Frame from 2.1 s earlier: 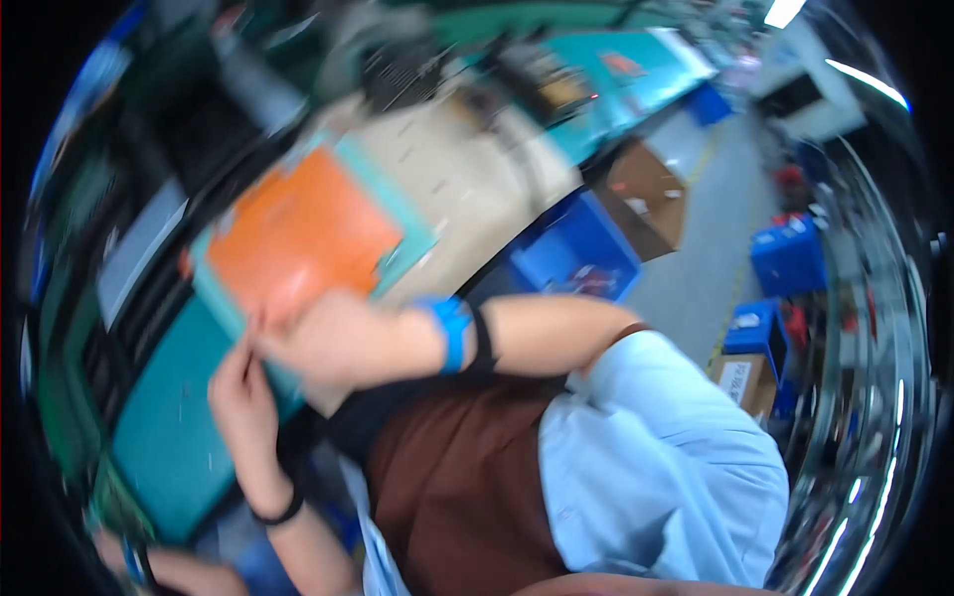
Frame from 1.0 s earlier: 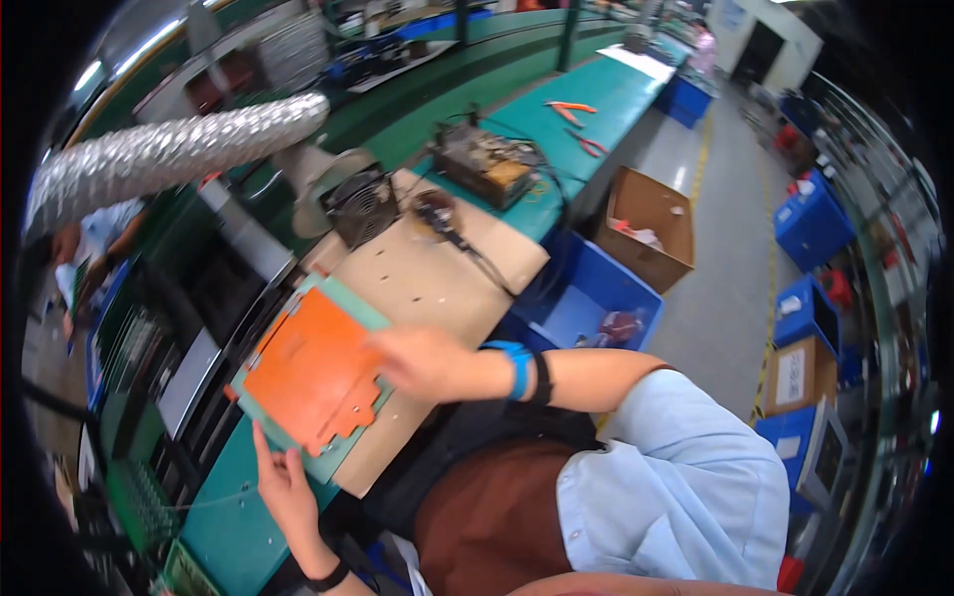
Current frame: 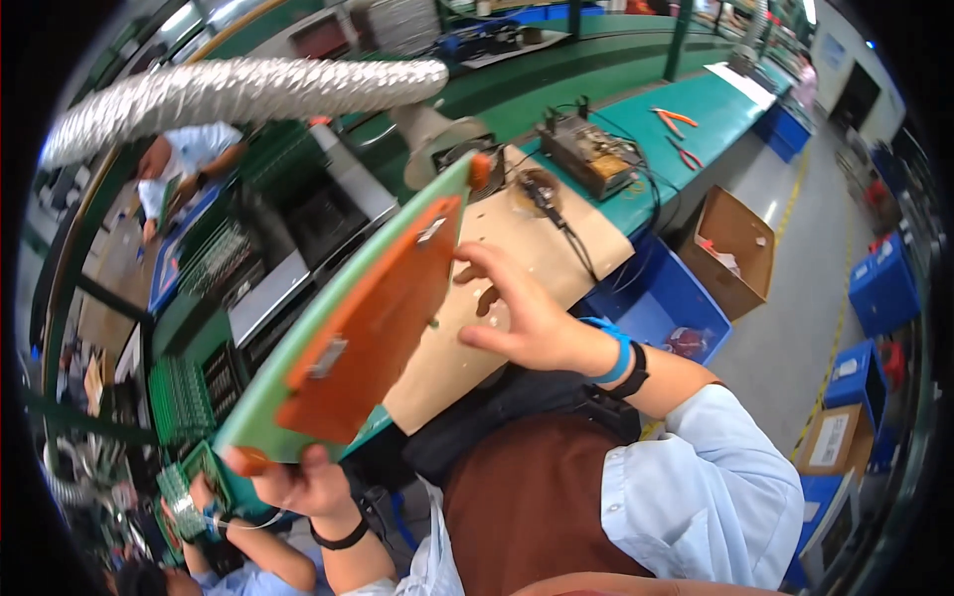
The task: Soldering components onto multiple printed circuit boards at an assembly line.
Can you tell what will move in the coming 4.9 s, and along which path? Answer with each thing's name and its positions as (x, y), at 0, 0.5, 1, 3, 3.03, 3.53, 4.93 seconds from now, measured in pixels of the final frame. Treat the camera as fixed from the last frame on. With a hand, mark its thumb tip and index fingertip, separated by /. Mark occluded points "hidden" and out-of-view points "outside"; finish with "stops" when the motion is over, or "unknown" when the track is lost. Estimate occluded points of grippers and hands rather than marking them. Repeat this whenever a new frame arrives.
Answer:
green circuit board fixture with orange lid: (358, 320) (429, 341) (433, 335) (408, 317) stops
thin silver solder wire: (261, 524) (297, 583) (295, 470) (276, 461) (271, 461) (310, 375) (327, 423)
left hand: (293, 434)/(247, 409) (425, 454)/(442, 424) (383, 399)/(376, 384) (334, 379)/(325, 357) (326, 378)/(320, 356) (349, 339)/(423, 307) (209, 453)/(247, 441)
right hand: (459, 334)/(452, 261) (498, 264)/(441, 284) (475, 261)/(453, 272) (463, 288)/(448, 251) (464, 288)/(448, 252) (429, 398)/(419, 384) (550, 301)/(550, 304)

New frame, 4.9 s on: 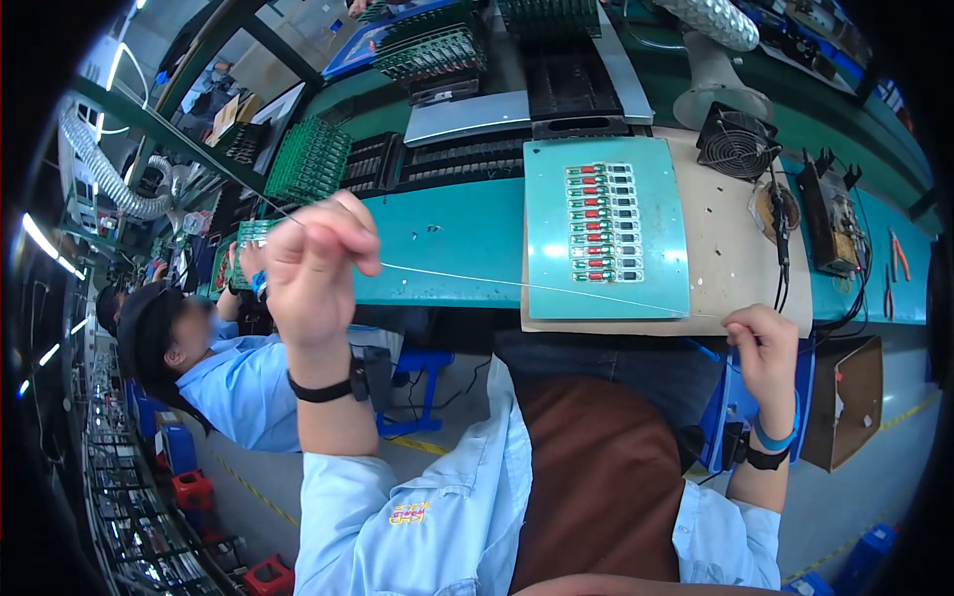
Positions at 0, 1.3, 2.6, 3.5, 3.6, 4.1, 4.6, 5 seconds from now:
thin silver solder wire: (470, 279) (644, 329) (602, 265) (527, 260) (536, 266) (546, 277) (516, 255) (497, 249)
black-handled soldering iron: (780, 231) (780, 231) (780, 231) (780, 231) (780, 231) (780, 231) (780, 231) (818, 265)
left hand: (311, 238)/(367, 246) (627, 335)/(624, 324) (587, 304)/(600, 274) (519, 253)/(523, 247) (532, 261)/(536, 257) (556, 287)/(561, 286) (534, 263)/(533, 264) (507, 252)/(504, 251)
right hand: (733, 323)/(731, 325) (663, 334)/(669, 332) (666, 288)/(660, 292) (687, 267)/(693, 233) (680, 272)/(686, 232) (692, 263)/(692, 223) (786, 266)/(773, 238) (829, 318)/(829, 281)

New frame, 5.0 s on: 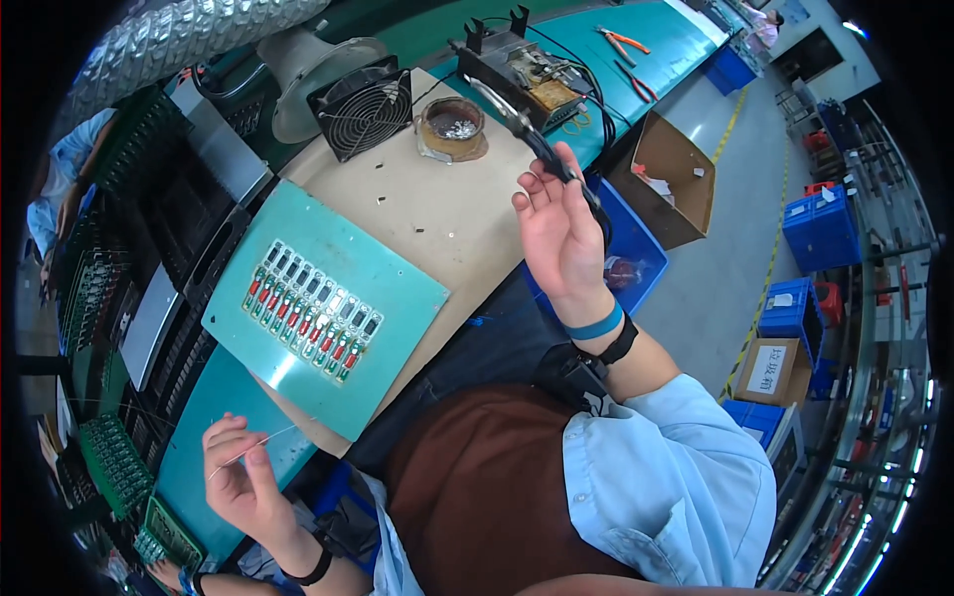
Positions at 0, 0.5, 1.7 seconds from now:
thin silver solder wire: (250, 447) (210, 435) (164, 416)
black-handled soldering iron: (534, 142) (532, 167) (503, 177)
left hand: (258, 441)/(256, 441) (199, 444)/(200, 436) (158, 419)/(154, 404)
right hand: (586, 178)/(559, 143) (604, 200)/(561, 150) (543, 202)/(521, 156)

